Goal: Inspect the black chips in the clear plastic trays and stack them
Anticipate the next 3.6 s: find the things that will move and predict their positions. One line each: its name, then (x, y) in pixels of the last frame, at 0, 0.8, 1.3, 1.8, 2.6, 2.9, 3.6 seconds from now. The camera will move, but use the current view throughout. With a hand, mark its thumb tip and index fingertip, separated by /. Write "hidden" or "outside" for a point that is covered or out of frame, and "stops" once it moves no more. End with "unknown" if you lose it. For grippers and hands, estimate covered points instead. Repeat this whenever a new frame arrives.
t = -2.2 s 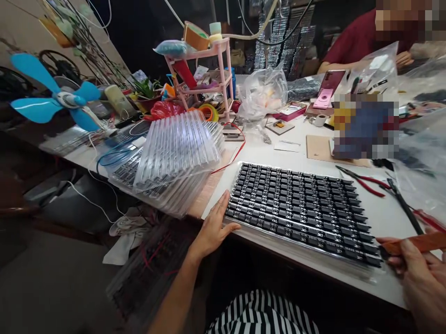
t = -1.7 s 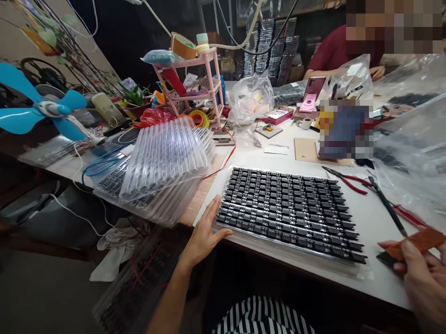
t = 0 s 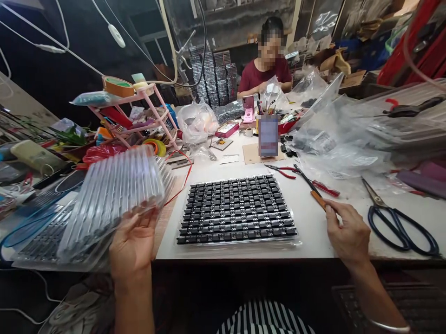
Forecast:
clear plastic tray of black chips: (237, 212) (237, 212) (234, 215) (233, 213) (235, 234) (281, 271) outside
clear ribbed plastic tray lid: (115, 195) (231, 192) (236, 210) (233, 209) (234, 229) (275, 263) outside
left hand: (139, 215)/(133, 207) (166, 215)/(166, 205) (179, 211)/(180, 202) (184, 207)/(188, 202) (194, 205)/(194, 202) (233, 214)/(227, 201) outside/(369, 311)
right hand: (329, 208)/(323, 200) (296, 189)/(287, 174) (283, 194)/(283, 186) (279, 194)/(278, 187) (292, 232)/(291, 219) (387, 329)/(372, 289) outside

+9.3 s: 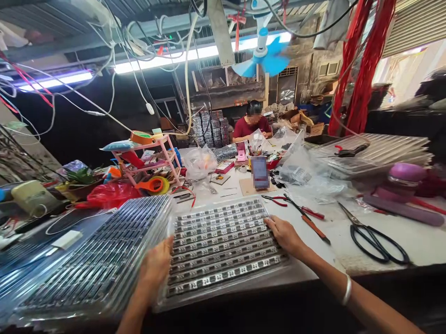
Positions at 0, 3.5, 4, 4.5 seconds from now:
clear plastic tray of black chips: (222, 248) (246, 240) (242, 244) (239, 245)
clear ribbed plastic tray lid: (222, 244) hidden hidden (238, 239)
left hand: (168, 235)/(171, 247) (198, 253)/(198, 243) (184, 249)/(190, 243) (194, 251)/(197, 242)

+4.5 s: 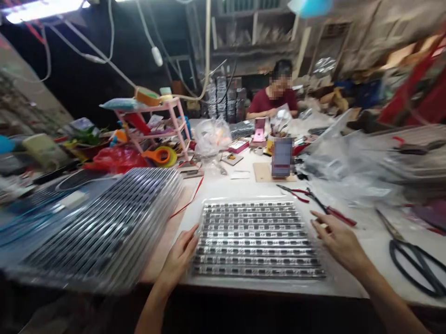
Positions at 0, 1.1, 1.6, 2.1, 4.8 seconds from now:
clear plastic tray of black chips: (254, 241) (254, 264) (258, 265) (258, 244) (262, 246)
clear ribbed plastic tray lid: (254, 236) (252, 260) (256, 261) (256, 239) (261, 246)
left hand: (200, 235)/(203, 223) (187, 277)/(198, 258) (182, 249)/(192, 240) (201, 212)/(199, 229) (205, 237)/(206, 223)
right hand: (312, 220)/(308, 212) (323, 257)/(302, 237) (341, 255)/(319, 243) (304, 216)/(312, 232) (316, 245)/(313, 231)

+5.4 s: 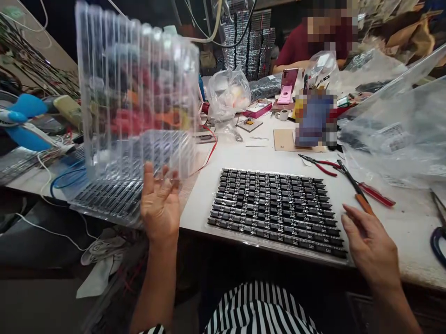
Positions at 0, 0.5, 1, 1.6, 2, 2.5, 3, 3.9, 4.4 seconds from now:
orange-handled blade tool: (364, 204) (364, 204) (364, 204) (364, 204) (364, 204) (364, 204) (406, 193) (309, 167) (308, 168)
clear plastic tray of black chips: (275, 209) (272, 207) (270, 204) (266, 216) (263, 219) (254, 223) (259, 217) (264, 218) (264, 218)
clear ribbed plastic tray lid: (138, 97) (140, 161) stops
left hand: (168, 181)/(148, 163) (209, 206)/(204, 187) (212, 208)/(211, 194) (209, 198)/(209, 190) (225, 190)/(221, 171) (225, 190)/(223, 171) (240, 190)/(238, 174) (312, 214)/(305, 189) (311, 215)/(305, 189)
right hand: (348, 216)/(348, 204) (342, 223)/(338, 211) (334, 218)/(334, 208) (341, 211)/(337, 205) (336, 210)/(333, 198) (358, 209)/(350, 199) (394, 194)/(401, 199) (301, 166)/(305, 155) (300, 166)/(303, 154)

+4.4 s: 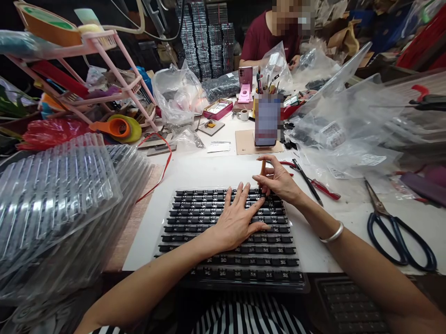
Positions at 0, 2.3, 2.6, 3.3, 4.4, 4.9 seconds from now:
orange-handled blade tool: (263, 176) hidden (314, 212) (320, 221) (315, 215) (235, 192)
clear plastic tray of black chips: (229, 235) (231, 232) (231, 230) (227, 230) (231, 222) (224, 226)
left hand: (270, 227)/(265, 198) (158, 227)/(157, 207) (171, 222)/(174, 202) (177, 271)/(157, 234) (206, 267)/(178, 224) (227, 254)/(219, 225)

